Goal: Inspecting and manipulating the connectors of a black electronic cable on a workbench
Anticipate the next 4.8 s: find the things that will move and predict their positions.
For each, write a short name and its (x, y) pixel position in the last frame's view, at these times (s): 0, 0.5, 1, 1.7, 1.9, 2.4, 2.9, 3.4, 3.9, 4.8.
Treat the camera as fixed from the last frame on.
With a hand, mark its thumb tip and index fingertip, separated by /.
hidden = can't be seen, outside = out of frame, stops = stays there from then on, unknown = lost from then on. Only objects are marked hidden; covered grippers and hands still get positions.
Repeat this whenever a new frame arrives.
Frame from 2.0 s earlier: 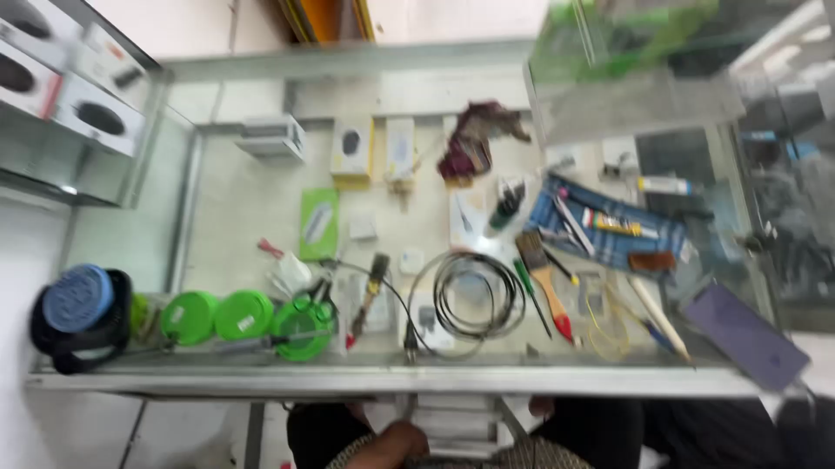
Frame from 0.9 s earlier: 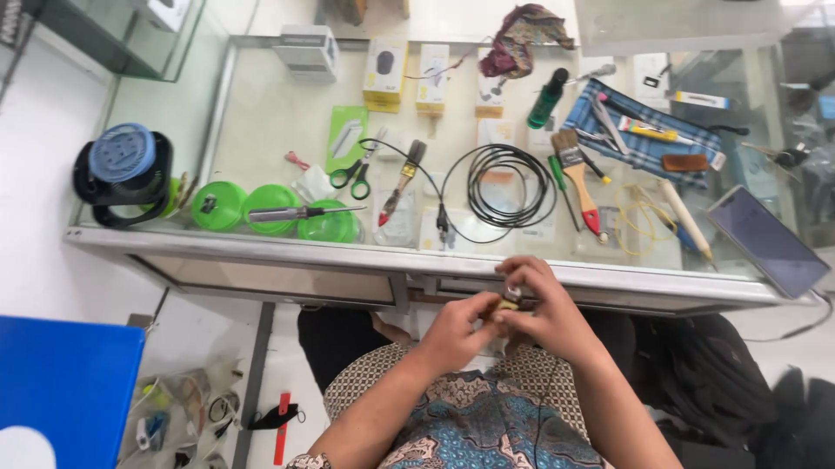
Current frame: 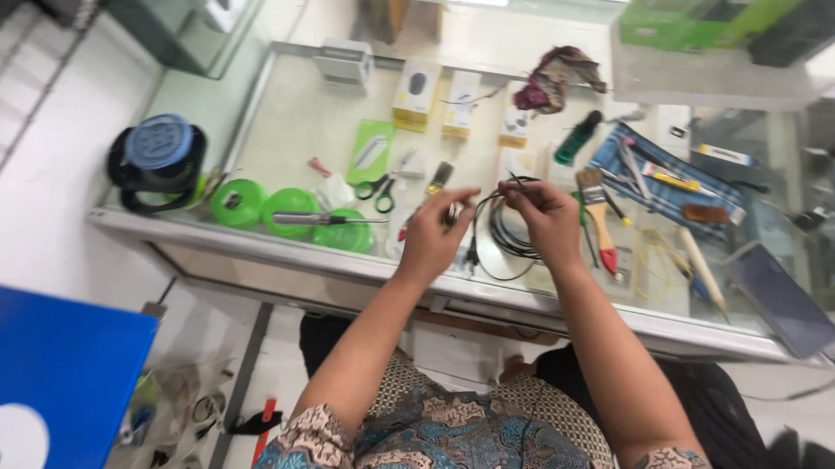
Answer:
coiled black power cable: (509, 228) (530, 219) (524, 220) (523, 219) (520, 220) (515, 220) (520, 223) stops
yellow and black lighter: (451, 215) (487, 206) (482, 200) (476, 198) (480, 199) (448, 183) (482, 202) (483, 204) (485, 186) (496, 202)
left hand: (476, 214)/(479, 198) (520, 203)/(521, 198) (505, 190)/(509, 186) (506, 191)/(501, 167) (505, 193)/(502, 189) (483, 177)/(479, 169) (510, 195)/(508, 195) (514, 197)/(511, 196) (483, 183)/(494, 177) (522, 198)/(524, 192)
right hand: (505, 193)/(506, 183) (521, 210)/(514, 204) (517, 207)/(516, 206) (519, 205)/(514, 201) (516, 205)/(510, 200) (527, 199)/(520, 196) (516, 209)/(517, 203) (517, 207)/(518, 202) (541, 195)/(533, 189) (528, 200)/(524, 200)

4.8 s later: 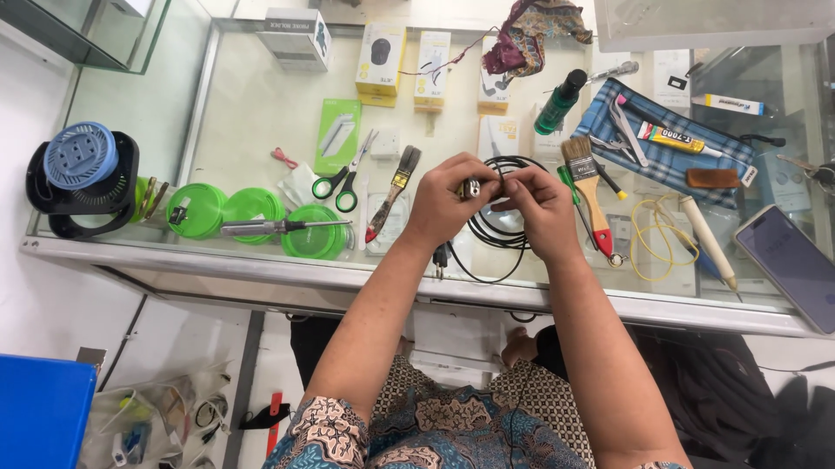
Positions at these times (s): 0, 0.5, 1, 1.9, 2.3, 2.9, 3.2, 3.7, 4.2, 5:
yellow and black lighter: (468, 190) (481, 208) (462, 187) (458, 190) (444, 193) (422, 197) (467, 171) (482, 194) stops
left hand: (498, 183)/(499, 176) (508, 200)/(506, 196) (493, 183)/(488, 182) (478, 174)/(480, 170) (471, 184)/(478, 192) (429, 177)/(441, 169) (459, 149)/(476, 172) (493, 169)/(480, 207) (486, 169)/(485, 207) (487, 173)/(483, 212)
right hand: (506, 183)/(502, 182) (522, 173)/(511, 178) (500, 186)/(497, 175) (511, 179)/(511, 172) (509, 178)/(506, 174) (530, 170)/(527, 166) (543, 165)/(539, 162) (520, 181)/(522, 185) stops

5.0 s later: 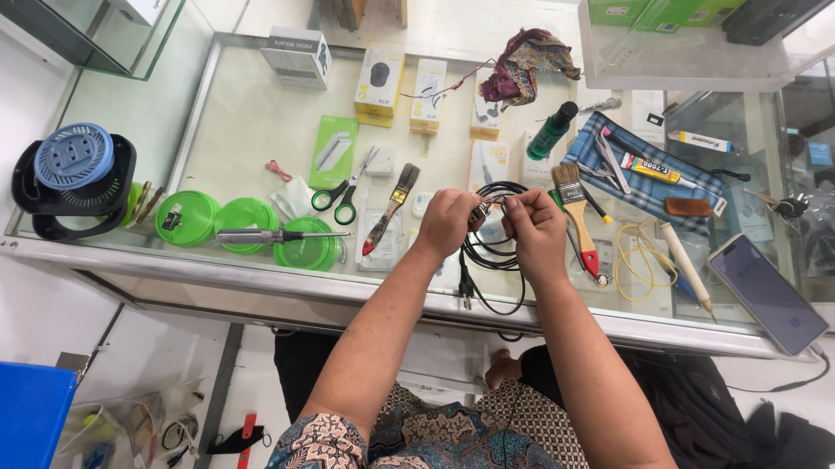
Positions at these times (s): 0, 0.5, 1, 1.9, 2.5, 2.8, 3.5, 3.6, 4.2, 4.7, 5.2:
yellow and black lighter: (478, 215) (476, 217) (476, 215) (477, 215) (475, 215) (478, 212) (426, 189) (421, 188) (445, 216) stops
left hand: (483, 193)/(477, 229) (482, 195)/(475, 231) (481, 193)/(476, 229) (483, 194)/(478, 229) (481, 193)/(475, 230) (482, 191)/(479, 227) (415, 174)/(438, 170) (420, 180)/(431, 189) (444, 187)/(449, 181) (438, 192)/(442, 192) (473, 209)/(473, 198)

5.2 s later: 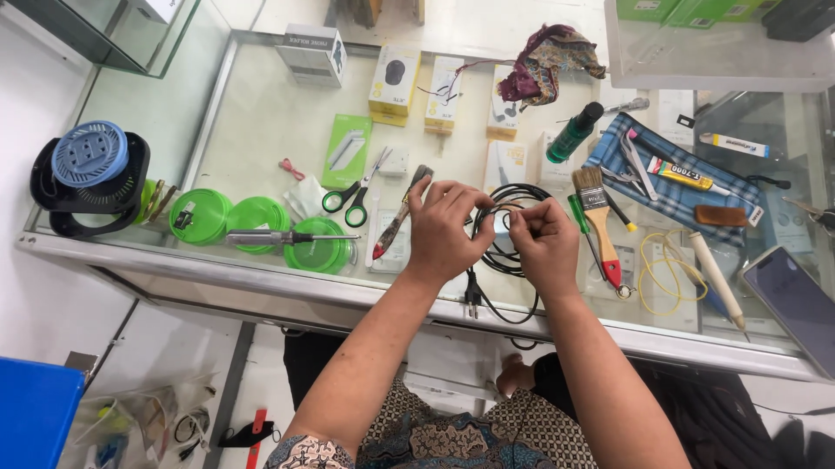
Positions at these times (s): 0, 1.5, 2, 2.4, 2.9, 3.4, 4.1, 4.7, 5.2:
left hand: (489, 216)/(489, 205) (491, 209)/(491, 191) (486, 202)/(489, 200) (499, 210)/(503, 208) (499, 212)/(499, 211) (504, 236)/(502, 233) (511, 239)/(502, 197) (481, 211)/(480, 212) (458, 209)/(453, 213)
right hand: (516, 214)/(521, 215) (510, 211)/(509, 207) (508, 227)/(496, 209) (504, 229)/(501, 207) (502, 231)/(511, 214) (508, 224)/(497, 211) (501, 225)/(494, 217) (500, 221)/(500, 210) (500, 217)/(497, 213)

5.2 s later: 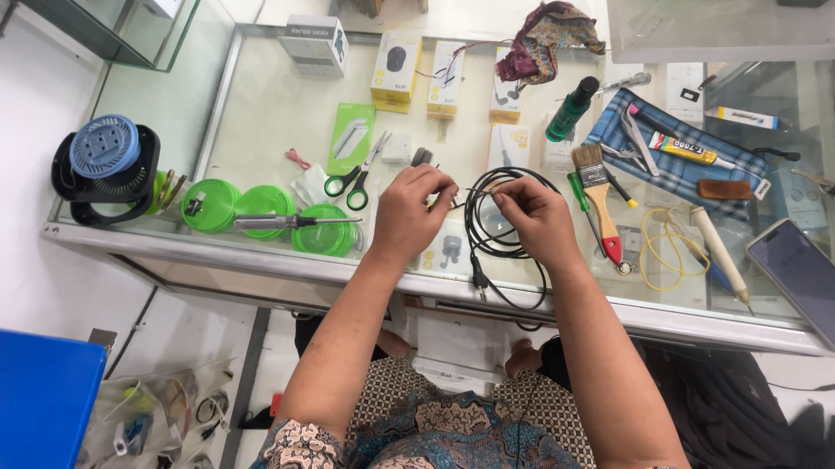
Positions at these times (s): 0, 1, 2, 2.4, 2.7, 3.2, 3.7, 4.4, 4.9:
yellow and black lighter: (451, 203) hidden (445, 183) (462, 194) (470, 202) (468, 203) (470, 200) (468, 204) (470, 210)
left hand: (455, 186)/(450, 190) (469, 190)/(471, 187) (452, 198)/(438, 179) (471, 172)/(469, 206) (478, 181)/(467, 214) (468, 181)/(465, 216) (468, 181)/(470, 216) (469, 183)/(468, 219) (472, 189)/(467, 224)
right hand: (498, 194)/(495, 190) (495, 193)/(495, 184) (509, 184)/(512, 177) (513, 190)/(518, 184) (506, 196)/(512, 191) stops

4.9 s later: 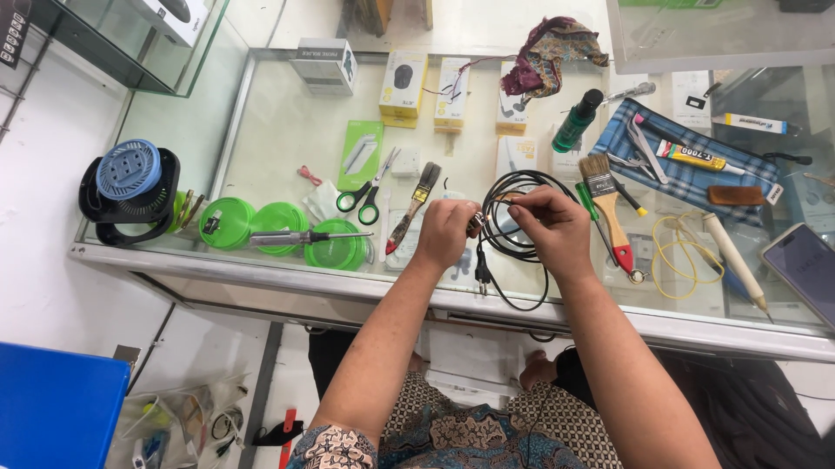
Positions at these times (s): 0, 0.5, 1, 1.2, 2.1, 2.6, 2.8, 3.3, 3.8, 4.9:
yellow and black lighter: (475, 224) (472, 223) (472, 219) (472, 219) (472, 223) (473, 220) (470, 225) (446, 200) (448, 221) (443, 225)
left hand: (477, 203)/(474, 237) (474, 201)/(472, 234) (474, 197)/(474, 232) (474, 198)/(473, 233) (475, 201)/(472, 235) (474, 199)/(474, 233) (474, 202)/(472, 236) (442, 204)/(452, 196) (450, 215)/(451, 205) (420, 164)/(426, 152)

